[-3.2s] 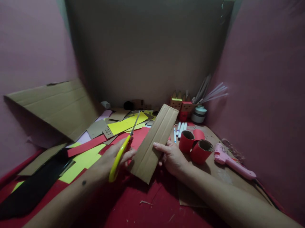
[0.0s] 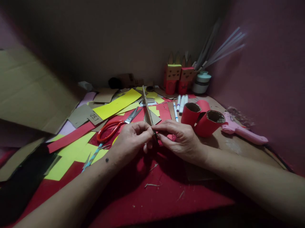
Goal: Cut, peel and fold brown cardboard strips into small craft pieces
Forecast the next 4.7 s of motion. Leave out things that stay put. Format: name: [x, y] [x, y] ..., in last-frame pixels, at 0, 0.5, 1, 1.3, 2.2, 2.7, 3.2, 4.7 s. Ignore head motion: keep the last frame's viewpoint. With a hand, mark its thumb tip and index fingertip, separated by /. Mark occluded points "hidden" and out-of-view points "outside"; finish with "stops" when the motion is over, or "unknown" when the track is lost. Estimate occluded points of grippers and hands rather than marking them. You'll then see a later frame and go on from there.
right hand: [159, 134]/[152, 130] [160, 137]/[154, 134] [160, 135]/[157, 135] [160, 136]/[158, 137] [163, 137]/[158, 138] [160, 137]/[155, 138] [161, 135]/[158, 136] [161, 132]/[163, 138]

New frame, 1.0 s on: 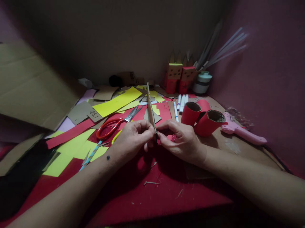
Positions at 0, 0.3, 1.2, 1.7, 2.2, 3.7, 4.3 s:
right hand: [160, 133]/[157, 133] [161, 134]/[158, 135] [163, 135]/[158, 136] [160, 135]/[156, 136] [161, 133]/[158, 134] [161, 130]/[163, 136] [159, 133]/[161, 138]

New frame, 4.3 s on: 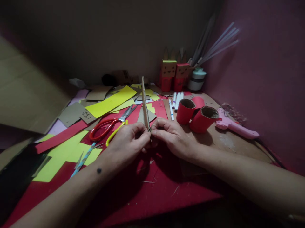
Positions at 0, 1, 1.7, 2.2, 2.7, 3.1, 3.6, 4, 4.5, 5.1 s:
brown cardboard strip: [145, 111] [150, 112] [151, 112] [150, 112] [149, 112] [149, 113] [150, 112] [151, 111] [158, 107] [155, 109]
left hand: [152, 136]/[150, 142] [147, 139]/[149, 142] [150, 135]/[149, 141] [150, 132]/[149, 139] [147, 134]/[145, 141] [147, 132]/[144, 139] [150, 127]/[149, 136] [148, 130]/[145, 137] [148, 127]/[149, 134] [148, 129]/[147, 134]
right hand: [153, 132]/[155, 137] [154, 131]/[156, 136] [154, 131]/[156, 135] [147, 132]/[155, 135] [153, 134]/[156, 135] [151, 131]/[157, 134] [151, 128]/[158, 131] [152, 128]/[157, 130] [146, 132]/[155, 131] [153, 127]/[156, 131]

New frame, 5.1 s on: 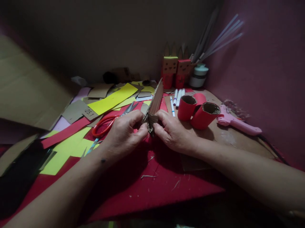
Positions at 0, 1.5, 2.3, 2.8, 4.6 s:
brown cardboard strip: [155, 104] [150, 106] stops
left hand: [149, 125]/[148, 130] [153, 128]/[154, 134] [150, 130]/[152, 131] [152, 132]/[154, 138] [149, 130]/[149, 137]
right hand: [154, 123]/[157, 127] [154, 128]/[153, 131] [154, 127]/[151, 129] [155, 127]/[151, 129] [154, 128]/[155, 129]

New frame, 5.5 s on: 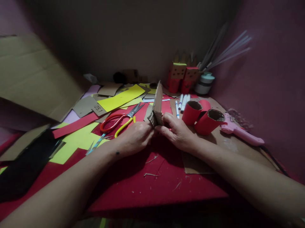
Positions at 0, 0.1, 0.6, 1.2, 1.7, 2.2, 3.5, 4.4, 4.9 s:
brown cardboard strip: [157, 106] [157, 108] [161, 107] [159, 108] [158, 102] [157, 107] [157, 108] [151, 107] [152, 106]
left hand: [155, 132]/[155, 136] [155, 131]/[155, 135] [155, 131]/[156, 136] [153, 135]/[154, 137] [160, 132]/[163, 127] [162, 133]/[165, 129] [164, 131]/[167, 127] [159, 129]/[164, 121] [167, 137]/[166, 132]
right hand: [157, 127]/[163, 128] [158, 126]/[159, 127] [161, 128]/[158, 129] [156, 129]/[155, 130] [158, 125]/[149, 118] [158, 126]/[150, 123] [158, 127]/[150, 122] [155, 117]/[149, 117] [154, 123]/[148, 125]

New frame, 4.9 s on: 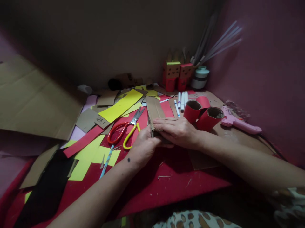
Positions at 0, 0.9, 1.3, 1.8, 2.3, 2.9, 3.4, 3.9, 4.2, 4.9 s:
brown cardboard strip: [155, 114] [156, 112] [156, 112] [156, 111] [156, 112] [156, 111] [157, 111] [158, 107] [162, 108] [168, 114]
left hand: [174, 141]/[173, 137] [158, 131]/[152, 113] [157, 126]/[160, 123] [158, 130]/[162, 119] [159, 128]/[157, 131] [160, 126]/[159, 127] [160, 126]/[160, 128] [160, 126]/[162, 119] [163, 130]/[167, 123] [163, 127]/[167, 124]
right hand: [159, 129]/[154, 132] [161, 128]/[158, 115] [164, 132]/[159, 110] [166, 134]/[160, 109] [166, 134]/[158, 107] [167, 135]/[159, 108] [163, 133]/[160, 133] [162, 131]/[158, 128] [162, 134]/[157, 126] [166, 136]/[159, 124]

